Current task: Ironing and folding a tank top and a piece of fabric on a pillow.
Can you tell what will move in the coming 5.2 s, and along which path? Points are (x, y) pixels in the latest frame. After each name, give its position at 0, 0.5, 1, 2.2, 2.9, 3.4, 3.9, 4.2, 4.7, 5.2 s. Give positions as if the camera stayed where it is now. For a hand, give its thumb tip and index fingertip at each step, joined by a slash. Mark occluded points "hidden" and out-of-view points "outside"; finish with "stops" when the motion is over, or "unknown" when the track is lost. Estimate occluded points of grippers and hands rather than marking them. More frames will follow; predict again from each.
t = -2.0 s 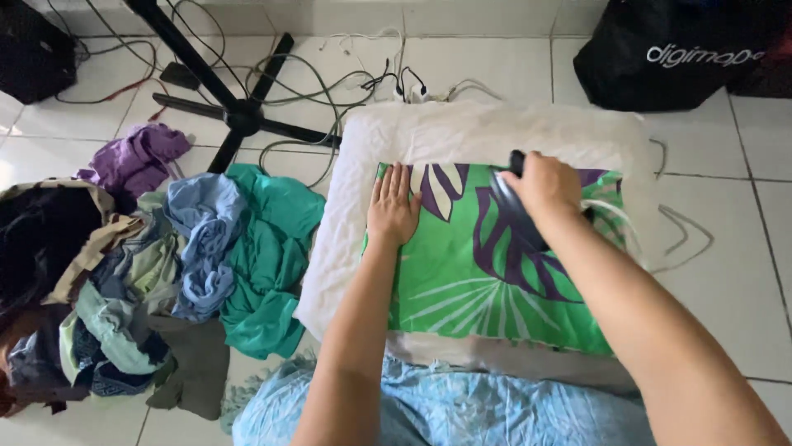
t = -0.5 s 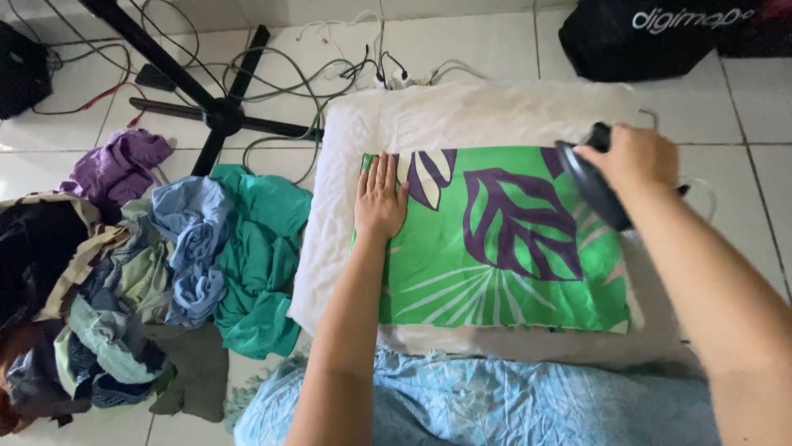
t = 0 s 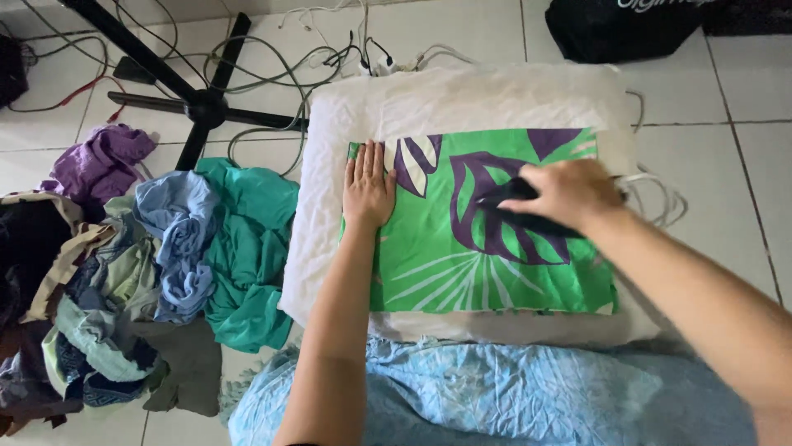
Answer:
black clothes iron: (535, 208) (554, 268) (564, 266) (631, 247) (435, 204) (441, 157) (386, 173) (389, 139) (407, 156) (392, 235)
green and purple leaf-print fabric: (480, 221) (480, 221) (480, 221) (480, 221) (463, 213) (451, 210) (435, 207) (430, 203) (430, 206) (441, 204)
left hand: (392, 172)/(376, 142) (392, 171)/(375, 142) (393, 171)/(377, 142) (410, 246)/(384, 212) (354, 266)/(344, 274) (348, 268)/(339, 273) (349, 270)/(336, 278) (346, 271)/(333, 278) (324, 254)/(329, 269) (311, 248)/(327, 264)
right hand: (506, 208)/(536, 182) (522, 291)/(545, 264) (534, 274)/(565, 255) (599, 227)/(643, 216) (405, 209)/(429, 182) (409, 147)/(437, 125) (360, 180)/(380, 149) (353, 137)/(381, 111) (374, 144)/(404, 126) (360, 238)/(392, 215)

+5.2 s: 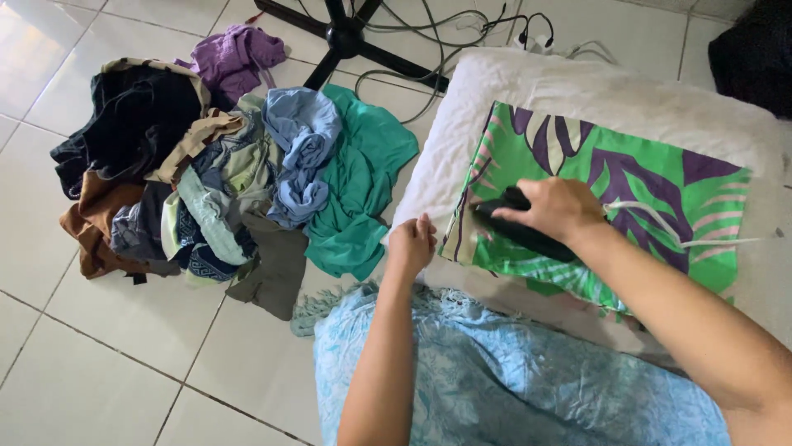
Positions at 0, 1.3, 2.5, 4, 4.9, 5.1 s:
black clothes iron: (525, 225) (599, 271) outside outside outside outside
green and purple leaf-print fabric: (594, 211) (613, 218) (617, 232) (704, 232) (686, 219) (653, 234)
left hand: (426, 214)/(432, 233) (452, 224)/(447, 230) (470, 231)/(462, 231) (726, 304)/(735, 281) (640, 325)/(689, 318) (566, 336)/(591, 316)
right hand: (494, 218)/(526, 205) (562, 272)/(595, 252) outside outside outside outside

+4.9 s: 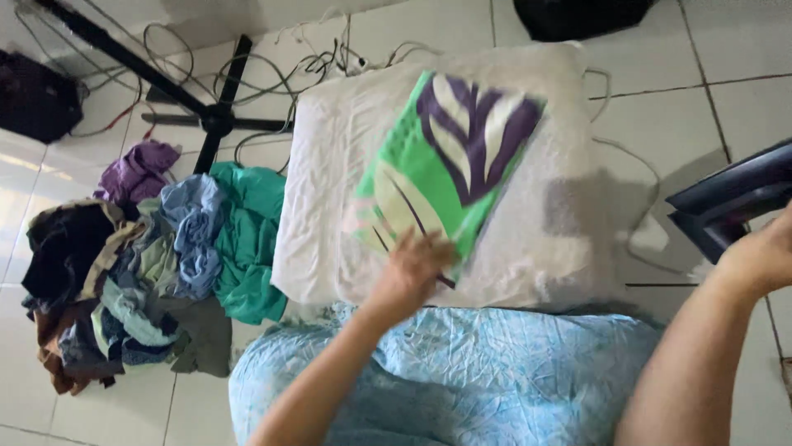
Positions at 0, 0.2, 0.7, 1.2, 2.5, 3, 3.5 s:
black clothes iron: (736, 204) (706, 173) (407, 177) (408, 185) (405, 216) (401, 242) (424, 248)
green and purple leaf-print fabric: (448, 176) (432, 197) (433, 192) (420, 189) (410, 191) stops
left hand: (426, 277)/(447, 258) (399, 304)/(406, 282) (356, 240)/(355, 245) (354, 236)/(353, 244) (331, 232)/(348, 247) (323, 227)/(341, 240) (352, 234)/(349, 242)
right hand: (790, 217)/(776, 212) (733, 194)/(735, 199) (380, 170)/(411, 145) (379, 191)/(406, 170) (378, 218)/(406, 196) (373, 245)/(400, 224) (403, 258)/(426, 236)

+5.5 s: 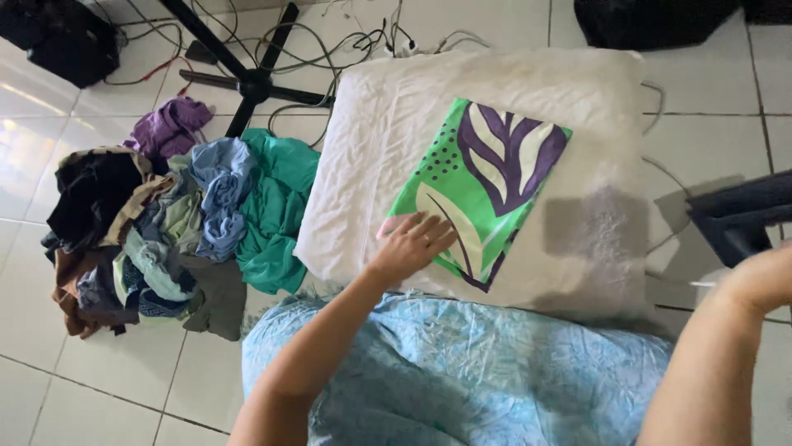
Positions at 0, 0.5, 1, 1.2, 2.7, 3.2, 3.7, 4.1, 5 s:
black clothes iron: hidden hidden outside (786, 233) hidden hidden (772, 228) outside outside
green and purple leaf-print fabric: (480, 190) (502, 227) (506, 192) (511, 189) (502, 255) (503, 198) (504, 203) (541, 200) (523, 204)
left hand: (434, 251)/(458, 231) (467, 281)/(484, 275) (501, 166)/(513, 156) (501, 147)/(508, 125) (431, 274)/(458, 259) (454, 191)/(446, 200) (451, 201)/(438, 183) (606, 256)/(618, 217) (575, 250)/(603, 227)

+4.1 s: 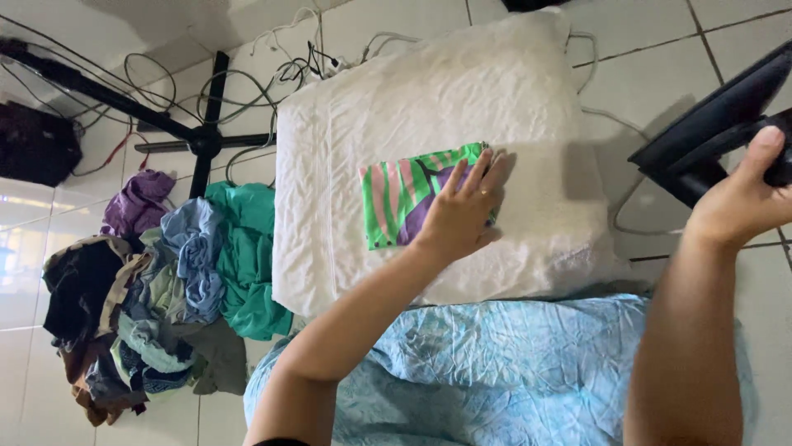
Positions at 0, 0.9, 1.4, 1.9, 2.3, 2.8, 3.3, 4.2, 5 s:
black clothes iron: (718, 139) (713, 151) (713, 153) (669, 131) (389, 216) (388, 226) (416, 188) (631, 115) (363, 210)
green and purple leaf-print fabric: (428, 196) (417, 203) (422, 206) (417, 209) (417, 209) (417, 209) (405, 209) (252, 181) (289, 245)
left hand: (506, 231)/(506, 190) (479, 232)/(497, 203) (497, 233)/(476, 164) (341, 292)/(326, 274) (300, 282)/(306, 276) (342, 254)/(343, 258) (350, 256)/(350, 259) (257, 175)/(260, 174) (272, 267)/(283, 261)
right hand: (768, 144)/(763, 140) (781, 165)/(748, 191) (783, 164)/(749, 182) (701, 140)/(703, 138) (358, 223)/(380, 191) (358, 235)/(377, 204) (375, 191)/(400, 167) (553, 101)/(588, 106) (324, 212)/(357, 184)

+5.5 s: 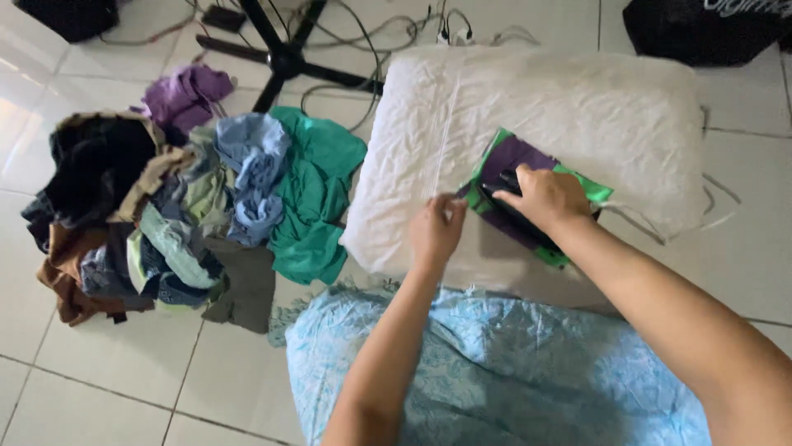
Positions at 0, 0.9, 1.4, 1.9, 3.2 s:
black clothes iron: (530, 208) (666, 197) outside (777, 244) outside
green and purple leaf-print fabric: (535, 198) (543, 192) (566, 194) (525, 201) outside
left hand: (461, 199)/(453, 197) (459, 195)/(450, 194) (447, 196)/(435, 192) (422, 191)/(406, 196) outside
right hand: (495, 194)/(529, 183) (651, 178)/(699, 181) outside outside outside

